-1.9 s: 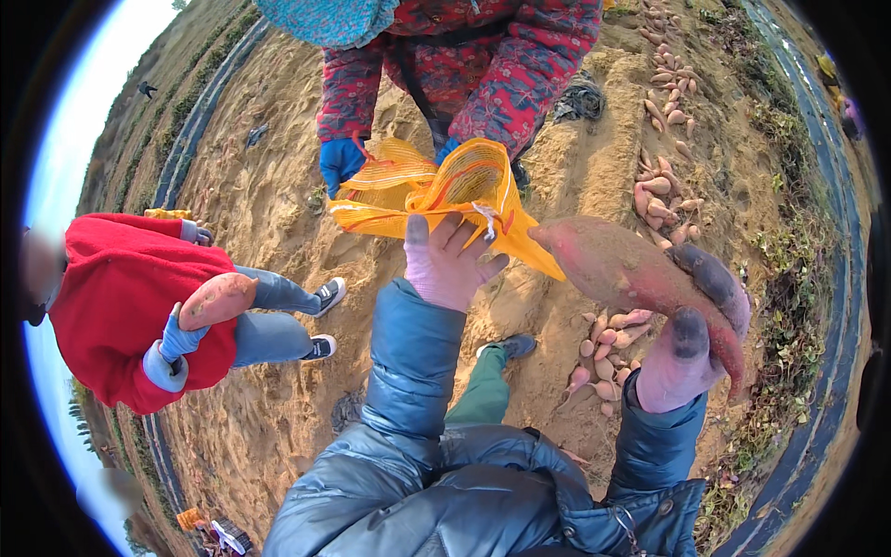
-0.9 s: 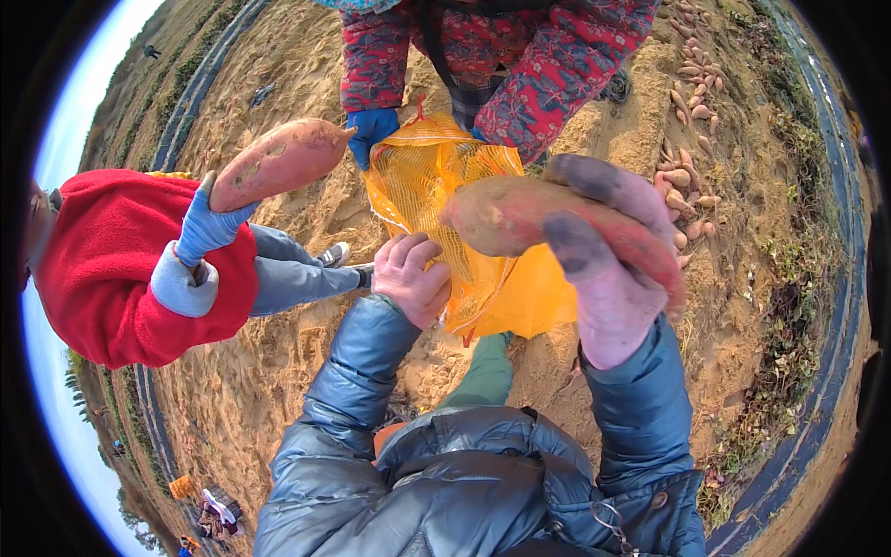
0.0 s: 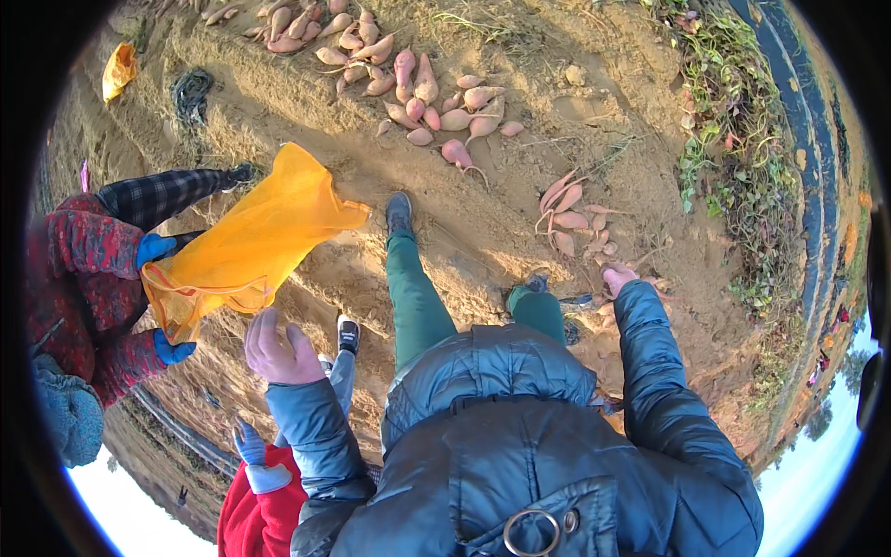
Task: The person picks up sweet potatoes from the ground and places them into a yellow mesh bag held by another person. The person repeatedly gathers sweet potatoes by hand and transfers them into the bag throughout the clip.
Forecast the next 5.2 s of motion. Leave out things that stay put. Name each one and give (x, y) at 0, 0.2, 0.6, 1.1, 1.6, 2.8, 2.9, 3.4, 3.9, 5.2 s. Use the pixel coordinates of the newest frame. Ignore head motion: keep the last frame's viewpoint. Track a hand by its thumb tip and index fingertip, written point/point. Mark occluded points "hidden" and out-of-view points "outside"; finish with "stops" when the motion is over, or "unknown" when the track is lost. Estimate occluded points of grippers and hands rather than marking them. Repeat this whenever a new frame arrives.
large plump sweet potato: (486, 120) (486, 120) (486, 120) (486, 120) (485, 123) (449, 162) (438, 156) (396, 138) hidden hidden
tapered dirt-covered sweet potato: (426, 81) (426, 81) (426, 81) (426, 81) (426, 81) (426, 81) (426, 81) (431, 92) (427, 123) hidden
left hand: (289, 325)/(272, 310) (406, 283)/(405, 256) (452, 209)/(453, 188) (459, 204)/(461, 186) (451, 191)/(452, 175) (454, 162)/(455, 162) (436, 153)/(446, 160) (388, 132)/(412, 145) unknown
right hand: (599, 269)/(599, 265) (605, 295)/(601, 292) (529, 269)/(531, 264) (513, 119)/(519, 115) (500, 113)/(512, 116) (471, 136)/(470, 143) (467, 125)/(473, 123) (428, 100)/(440, 94) (428, 141)/(445, 132) (208, 191)/(213, 179)

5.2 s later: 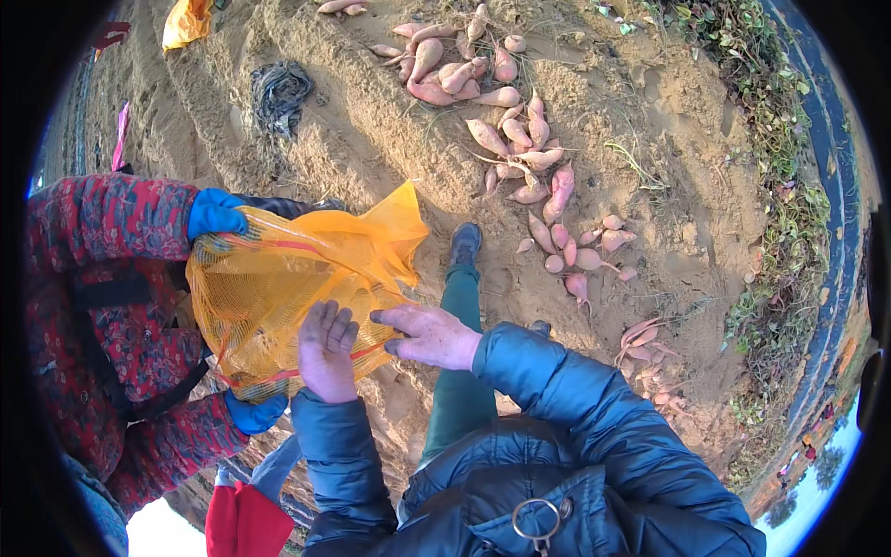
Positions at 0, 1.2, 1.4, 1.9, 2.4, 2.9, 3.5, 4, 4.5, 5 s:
bright pink sweet potato: (561, 189) (551, 197) (518, 240) (515, 238) (514, 237) (521, 245) (532, 251) (529, 255) (528, 270) (518, 268)
sweet potato with a long root: (540, 159) (540, 159) (540, 159) (565, 168) (569, 200) (567, 190) (591, 202) (616, 181) stops
pointed dusty sweet potato: (540, 233) (540, 233) (540, 233) (540, 233) (540, 233) (540, 233) (540, 233) (540, 233) (540, 233) (524, 246)
spindle-shaped sweet potato: (487, 136) (487, 136) (487, 136) (487, 136) (554, 211) (565, 218) (566, 222) (576, 202) stops
left hand: (310, 325)/(328, 306) (535, 247)/(526, 242) (524, 237)/(517, 238) (524, 238)/(513, 240) (524, 236)/(513, 239) (530, 243)/(519, 246) (536, 250)/(525, 248) (532, 252)/(524, 251) (512, 245)/(530, 264) (497, 247)/(514, 263)
right hand: (394, 346)/(384, 313) (558, 210)/(555, 206) (535, 268)/(532, 250) (543, 188)/(532, 171) (586, 208)/(585, 194) (571, 194)/(579, 182) (607, 211)/(585, 211) (608, 243)/(605, 241) (542, 244)/(544, 235) (531, 255)/(534, 241)

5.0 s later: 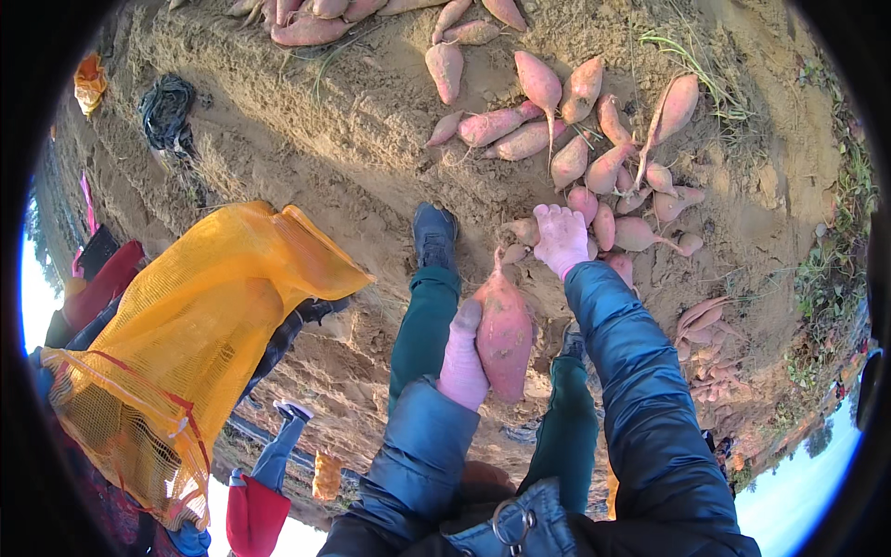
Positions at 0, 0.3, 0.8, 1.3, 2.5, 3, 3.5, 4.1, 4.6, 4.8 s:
bright pink sweet potato: (503, 331) (448, 404) (193, 529) hidden hidden hidden hidden hidden hidden hidden
pointed dusty sweet potato: (529, 230) (623, 241) (799, 366) hidden hidden hidden hidden hidden hidden hidden
large two-lobed sweet potato: hidden hidden (347, 1) (347, 1) (347, 1) (347, 1) (347, 1) (360, 18) (310, 25) (255, 67)
left hand: (455, 300)/(504, 295) (396, 368)/(462, 351) (128, 504)/(175, 460) (270, 457)/(267, 404) unknown
right hand: (542, 242)/(544, 218) (659, 243)/(615, 206) unknown

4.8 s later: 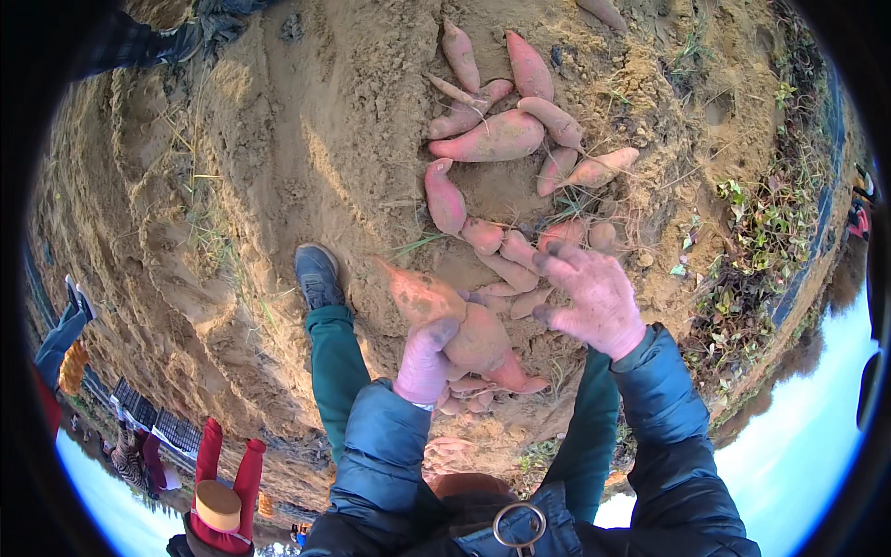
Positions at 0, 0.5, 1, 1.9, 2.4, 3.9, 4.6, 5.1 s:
large two-lobed sweet potato: (457, 327) (415, 322) (422, 316) (420, 313) (441, 333) (308, 548) hidden hidden
large pear-shaped red sweet potato: (493, 138) (503, 134) (507, 188) (496, 185) (515, 321) (408, 495) hidden hidden
left hand: (451, 327)/(469, 297) (396, 316)/(433, 296) (393, 305)/(428, 285) (397, 304)/(432, 289) (415, 334)/(457, 307) (247, 496)/(337, 450) unknown
right hand: (554, 291)/(560, 243) (515, 141)/(509, 117) (529, 185)/(516, 169) (546, 190)/(556, 180) (519, 283)/(499, 251) (448, 554)/(426, 444) unknown

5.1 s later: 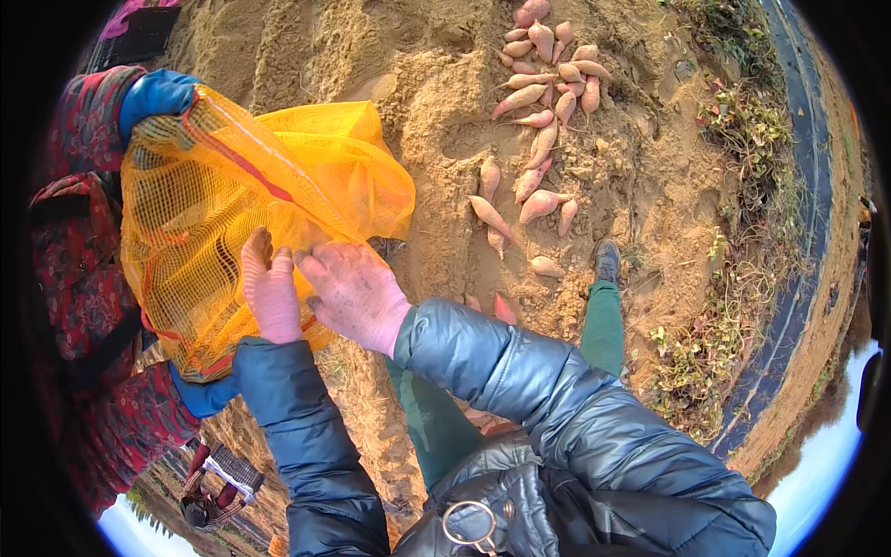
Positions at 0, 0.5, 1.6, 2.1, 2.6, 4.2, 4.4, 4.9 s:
bulbous knobby sweet potato: (540, 205) (540, 205) (453, 308) (468, 308) (453, 343) hidden hidden hidden
slender reddish sweet potato: (530, 181) (530, 181) (543, 193) (512, 281) (519, 297) (654, 181) stops
left hand: (282, 250)/(259, 231) (501, 313)/(496, 287) (426, 281)/(450, 280) (448, 274)/(471, 268) (420, 317)/(453, 311) outside (504, 95)/(499, 74) (497, 130)/(489, 123)
right hand: (325, 298)/(309, 250) (551, 245)/(551, 242) (529, 183)/(549, 181) (506, 277)/(515, 265) (513, 282)/(515, 274) (590, 184)/(586, 184) (572, 142)/(571, 144) (519, 99)/(524, 105)

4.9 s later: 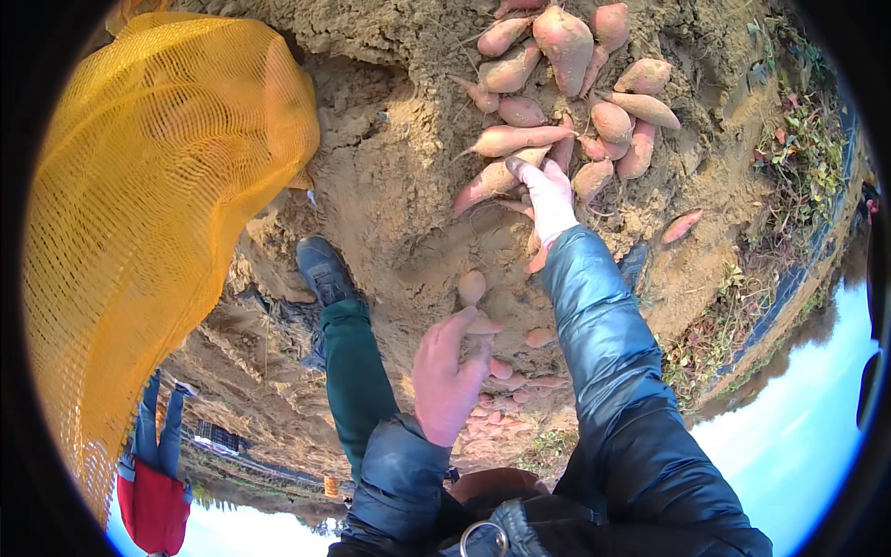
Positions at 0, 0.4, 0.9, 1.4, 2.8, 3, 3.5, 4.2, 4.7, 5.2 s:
yellow mesh bag: (160, 202) (160, 202) (160, 202) (160, 202) (96, 259) (108, 237) (109, 220) (146, 191) (121, 167) hidden
plump conical sweet potato: (564, 45) (564, 45) (577, 117) (464, 282) hidden hidden hidden hidden hidden hidden
round double-bulbed sweet potato: outside outside outside outside outside outside (651, 113) (786, 176) (722, 165) (722, 165)
left hand: (482, 351)/(468, 316) (476, 339)/(460, 301) (479, 322)/(466, 286) (506, 320)/(467, 256) unknown
right hand: (511, 166)/(517, 158) (569, 62)/(589, 36) (612, 109)/(569, 82) (477, 290)/(468, 236) outside outside (800, 160)/(743, 95) unknown

